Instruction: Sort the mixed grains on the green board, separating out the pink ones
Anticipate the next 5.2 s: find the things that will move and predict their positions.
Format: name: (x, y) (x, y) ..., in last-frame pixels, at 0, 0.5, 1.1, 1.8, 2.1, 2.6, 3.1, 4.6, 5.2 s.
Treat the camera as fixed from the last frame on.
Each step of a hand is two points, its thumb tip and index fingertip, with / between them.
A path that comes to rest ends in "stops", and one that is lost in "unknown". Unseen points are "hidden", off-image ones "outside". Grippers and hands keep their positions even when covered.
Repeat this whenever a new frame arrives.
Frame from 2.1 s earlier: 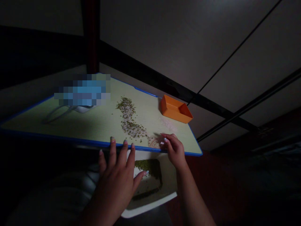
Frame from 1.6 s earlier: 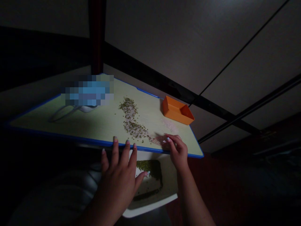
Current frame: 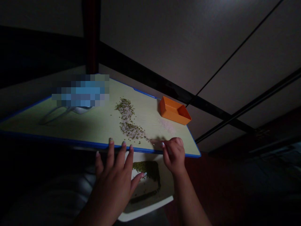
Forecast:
translucent pink plastic scraper: (157, 142) (159, 139) (157, 141) (152, 145) (152, 145) (150, 145) (149, 143) (152, 142) (155, 139)
right hand: (164, 146)/(161, 146) (167, 142)/(163, 142) (167, 144)/(162, 145) (157, 151)/(154, 148) (157, 152)/(154, 148) (154, 152)/(154, 149) (153, 153)/(150, 147) (157, 150)/(153, 145) (160, 145)/(157, 142)

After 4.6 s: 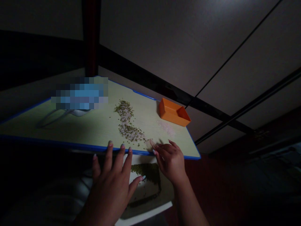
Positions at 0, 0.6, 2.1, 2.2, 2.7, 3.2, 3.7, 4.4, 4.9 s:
translucent pink plastic scraper: (151, 144) (155, 141) (166, 136) (164, 136) (161, 135) (165, 134) (161, 136) (152, 142) (155, 141)
right hand: (156, 153)/(152, 147) (160, 148)/(156, 145) (171, 140)/(169, 141) (169, 140)/(167, 141) (165, 140)/(163, 138) (168, 139)/(166, 138) (166, 139)/(164, 139) (161, 144)/(156, 143) (165, 144)/(160, 144)

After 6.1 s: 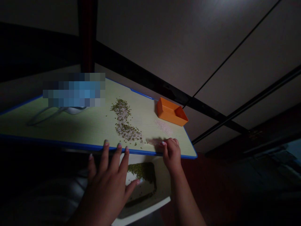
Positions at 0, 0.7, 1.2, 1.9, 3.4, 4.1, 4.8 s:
translucent pink plastic scraper: (156, 142) (156, 140) (150, 142) (156, 138) (157, 143) (152, 147) (150, 150)
right hand: (164, 142)/(162, 149) (165, 143)/(162, 148) (158, 147)/(155, 148) (164, 142)/(161, 141) (166, 143)/(163, 147) (163, 146)/(161, 151) (160, 148)/(158, 152)

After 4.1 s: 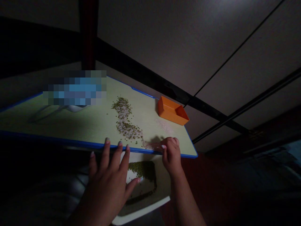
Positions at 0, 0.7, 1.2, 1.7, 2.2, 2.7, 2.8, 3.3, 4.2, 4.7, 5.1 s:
translucent pink plastic scraper: (153, 146) (151, 149) (157, 141) (158, 142) (154, 142) (155, 141) (154, 142) (151, 143) (154, 137) (147, 141) (146, 136)
right hand: (164, 145)/(161, 150) (161, 147)/(158, 151) (167, 142)/(164, 145) (167, 143)/(165, 148) (164, 143)/(162, 148) (164, 143)/(162, 148) (163, 142)/(162, 148) (160, 145)/(159, 148) (160, 141)/(159, 141) (153, 144)/(153, 145) (151, 142)/(150, 140)

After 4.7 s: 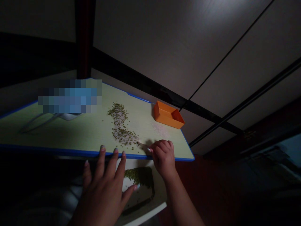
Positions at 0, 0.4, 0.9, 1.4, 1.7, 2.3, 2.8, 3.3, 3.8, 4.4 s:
translucent pink plastic scraper: (144, 146) (143, 141) (144, 140) (146, 139) (145, 139) (144, 137) (143, 134) (153, 131) (150, 131) (148, 132)
left hand: (131, 180)/(125, 157) (131, 179)/(125, 158) (131, 179)/(125, 158) (131, 179)/(126, 158) (131, 180)/(126, 157) (132, 180)/(125, 157) (133, 181)/(125, 158) (135, 184)/(125, 157) (138, 184)/(126, 157) (134, 184)/(126, 157)
right hand: (150, 150)/(149, 150) (147, 148)/(147, 146) (149, 145)/(149, 144) (152, 143)/(152, 146) (151, 143)/(150, 143) (151, 141)/(150, 140) (148, 138)/(148, 137) (156, 135)/(156, 136) stops

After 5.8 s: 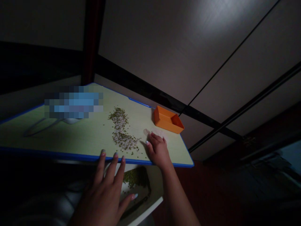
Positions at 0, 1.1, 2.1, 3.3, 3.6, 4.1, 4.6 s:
translucent pink plastic scraper: (148, 134) (170, 131) (171, 173) (173, 194) (181, 165) (173, 145) (185, 168)
left hand: (133, 191)/(126, 162) (133, 194)/(126, 162) (127, 182)/(121, 158) (127, 194)/(118, 169) (131, 200)/(119, 170) (124, 203)/(115, 171) (129, 196)/(121, 167)
right hand: (148, 143)/(147, 135) (172, 140)/(173, 133) (181, 174)/(173, 170) (181, 207)/(173, 196) (188, 172)/(181, 163) (179, 155)/(172, 147) (194, 180)/(185, 172)

